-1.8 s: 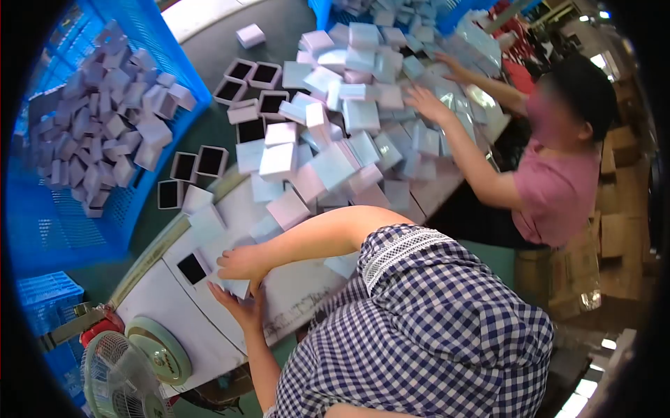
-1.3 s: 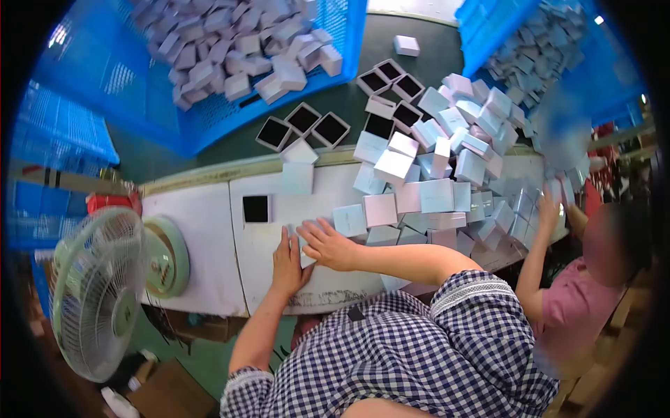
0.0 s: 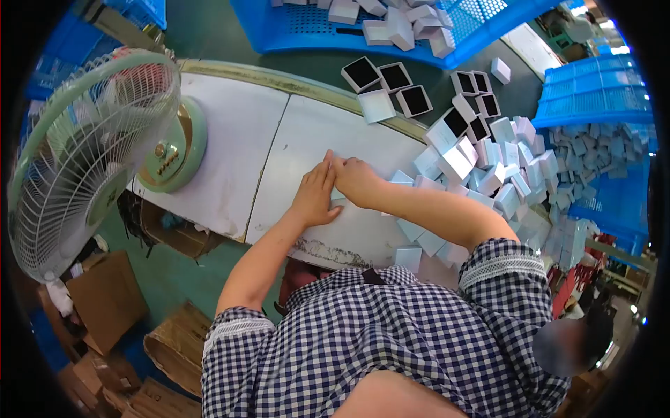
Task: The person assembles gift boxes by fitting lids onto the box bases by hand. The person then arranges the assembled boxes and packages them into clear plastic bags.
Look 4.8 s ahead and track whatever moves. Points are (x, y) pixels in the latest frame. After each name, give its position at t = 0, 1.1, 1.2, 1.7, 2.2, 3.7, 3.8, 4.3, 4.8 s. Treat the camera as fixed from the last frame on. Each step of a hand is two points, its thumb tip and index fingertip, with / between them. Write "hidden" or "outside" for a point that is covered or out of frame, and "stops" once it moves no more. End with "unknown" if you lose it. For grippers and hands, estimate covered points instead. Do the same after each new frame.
light blue box lid: (377, 106) (377, 120) (364, 130) (363, 138) (367, 133) hidden hidden hidden hidden
box base with black insert: (360, 73) (362, 135) (362, 140) (351, 142) (357, 146) hidden hidden hidden hidden
box base with black insert: (415, 100) (415, 100) (415, 100) (415, 100) (415, 100) (398, 97) (375, 117) (359, 138) (352, 176)
box base with black insert: (395, 76) (395, 76) (395, 76) (395, 76) (395, 76) (366, 72) (342, 98) (325, 118) (322, 120)
light blue box lid: hidden hidden hidden hidden hidden hidden hidden (568, 149) (347, 154)
left hand: (336, 200)/(335, 161) (355, 149)/(354, 104) (356, 148)/(356, 103) (355, 146)/(358, 102) (355, 151)/(359, 106) (389, 111)/(399, 82) (370, 134)/(373, 102) (359, 161)/(365, 140) (356, 188)/(329, 149)
right hand: (351, 185)/(345, 173) (387, 109)/(378, 104) (370, 114)/(364, 104) (371, 151)/(358, 114) (372, 146)/(363, 111) (558, 182)/(568, 182) (560, 175)/(571, 173) (568, 152)/(572, 152) (364, 154)/(359, 145)

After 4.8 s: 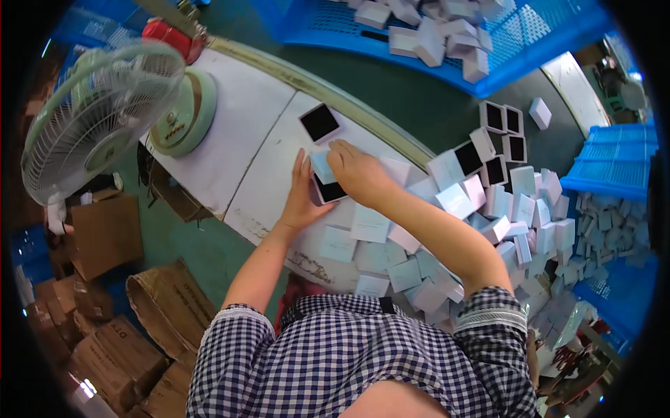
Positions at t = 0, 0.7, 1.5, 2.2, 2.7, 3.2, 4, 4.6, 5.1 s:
box base with black insert: (319, 123) (319, 123) (340, 108) (327, 116) (331, 152) (332, 182) hidden hidden hidden
light blue box lid: (322, 165) (312, 185) hidden hidden hidden hidden hidden hidden hidden
light blue box lid: hidden hidden hidden (585, 242) (554, 158) (329, 161) (331, 174) (466, 237) hidden
box base with black insert: (483, 143) (483, 143) (483, 143) (483, 143) (483, 143) (483, 143) (483, 143) (483, 143) (474, 120)
left hand: (334, 201)/(309, 155) (309, 196)/(306, 155) (343, 123)/(353, 106) (333, 134)/(344, 116) (332, 170)/(342, 142) (328, 196)/(319, 147) (333, 188)/(335, 153) (467, 163)/(481, 128) (470, 130)/(469, 114)
right hand: (341, 169)/(338, 159) (323, 185)/(315, 164) (577, 261)/(582, 265) (584, 241)/(586, 246) (559, 173)/(561, 155) (337, 159)/(334, 144) (334, 186)/(341, 153) (446, 246)/(490, 225) (572, 265)/(573, 273)

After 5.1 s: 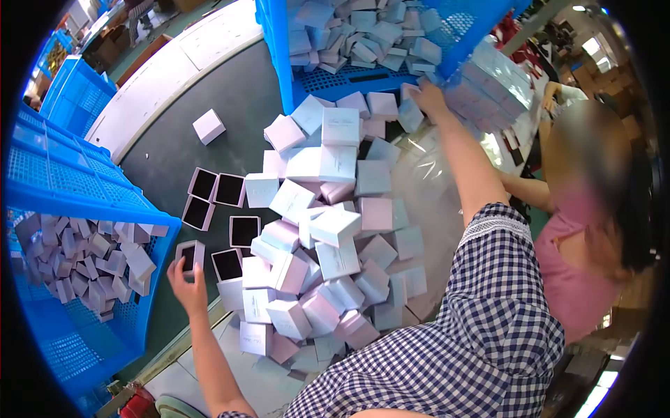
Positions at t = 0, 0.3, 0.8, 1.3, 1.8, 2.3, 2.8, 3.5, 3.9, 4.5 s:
box base with black insert: (189, 256) (185, 282) (184, 316) (200, 353) (201, 356) hidden hidden hidden hidden hidden
light blue box lid: hidden hidden (273, 175) (197, 334) (194, 345) (199, 339) hidden hidden hidden hidden
pale pink gift box: (208, 126) (208, 126) (208, 126) (208, 126) (208, 126) (208, 126) (208, 126) (217, 121) (236, 130) (296, 181)
box base with black insert: (244, 231) (244, 231) (244, 231) (244, 231) (244, 231) (244, 231) (244, 231) (244, 231) (244, 231) (234, 221)
light blue box lid: hidden hidden hidden hidden hidden hidden hidden hidden (396, 76) (366, 129)
left hand: (196, 267)/(184, 260) (196, 288)/(181, 280) (197, 323)/(169, 313) (211, 348)/(172, 343) (208, 346)/(173, 340) (208, 347)/(177, 334) (191, 318)/(172, 292) (218, 136)/(204, 118) (243, 141)/(224, 119) (223, 214)/(220, 195)
right hand: (406, 89)/(419, 85) (400, 93)/(409, 91) (281, 167)/(268, 147) (191, 334)/(183, 323) (203, 350)/(179, 348) (217, 339)/(195, 342) (273, 180)/(267, 161) (417, 92)/(421, 84) (401, 78)/(403, 71) (376, 130)/(370, 115)

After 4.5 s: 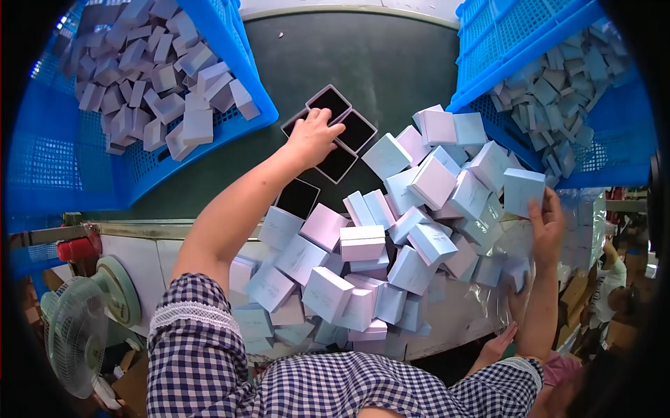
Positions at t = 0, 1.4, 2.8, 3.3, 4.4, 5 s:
box base with black insert: (295, 125) (142, 266) stops
box base with black insert: (330, 102) (144, 243) stops
box base with black insert: (355, 131) (162, 243) (162, 243) (162, 243) (186, 236) hidden
box base with black insert: (336, 162) (197, 317) hidden hidden hidden hidden
light blue box lid: (523, 192) (193, 325) (211, 258) (216, 295) stops
light blue box lid: hidden hidden (529, 261) (542, 201) (412, 214) (196, 262)
left hand: (331, 148)/(342, 128) (205, 330)/(182, 314) (220, 274)/(200, 250) (205, 304)/(184, 272) (194, 256)/(183, 244) (216, 263)/(185, 230)
right hand: (532, 201)/(533, 185) (182, 324)/(184, 312) (494, 252)/(507, 245) (543, 191)/(552, 190) (425, 194)/(418, 164) (217, 269)/(200, 235)

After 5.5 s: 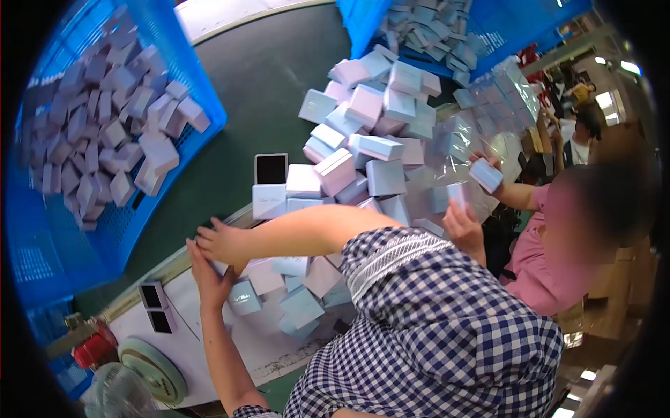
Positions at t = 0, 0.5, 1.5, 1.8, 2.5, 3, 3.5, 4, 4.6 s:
box base with black insert: (160, 321) (160, 321) (160, 321) (160, 321) (175, 302) hidden hidden hidden hidden
light blue box lid: hidden hidden hidden (374, 54) (228, 190) (203, 288) (193, 287) (197, 284) (201, 280)

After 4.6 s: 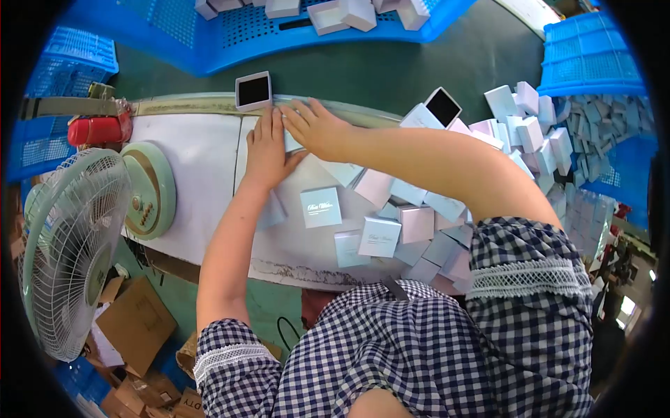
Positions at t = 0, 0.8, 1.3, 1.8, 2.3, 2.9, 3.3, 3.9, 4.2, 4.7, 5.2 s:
box base with black insert: (253, 91) (268, 79) (366, 106) hidden hidden hidden hidden hidden hidden hidden hidden
box base with black insert: (442, 107) (442, 107) (442, 107) (442, 107) (442, 107) (442, 107) (442, 107) (442, 107) (446, 104) (442, 81) (435, 84)
light blue box lid: (292, 141) (302, 156) hidden hidden hidden hidden hidden hidden hidden hidden hidden
light blue box lid: hidden (543, 106) (387, 79) (361, 113) (359, 118) (361, 117) (352, 120) hidden hidden hidden hidden
light blue box lid: hidden hidden hidden hidden hidden hidden hidden hidden hidden (577, 116) (432, 64)
left hand: (304, 154)/(278, 110) (279, 84)/(253, 68) (358, 130)/(353, 68) (360, 130)/(365, 80) (358, 133)/(367, 84) (358, 133)/(368, 88) (355, 132)/(358, 90) (439, 121)/(443, 92) (443, 121)/(441, 92) (438, 94)/(438, 66) (424, 98)/(426, 43)
right hand: (306, 146)/(288, 119) (542, 112)/(548, 110) (397, 67)/(390, 64) (359, 121)/(366, 89) (374, 127)/(368, 94) (376, 126)/(370, 96) (358, 125)/(358, 92) (556, 122)/(565, 115) (571, 137)/(578, 139) (575, 118)/(579, 118) (437, 57)/(432, 54)

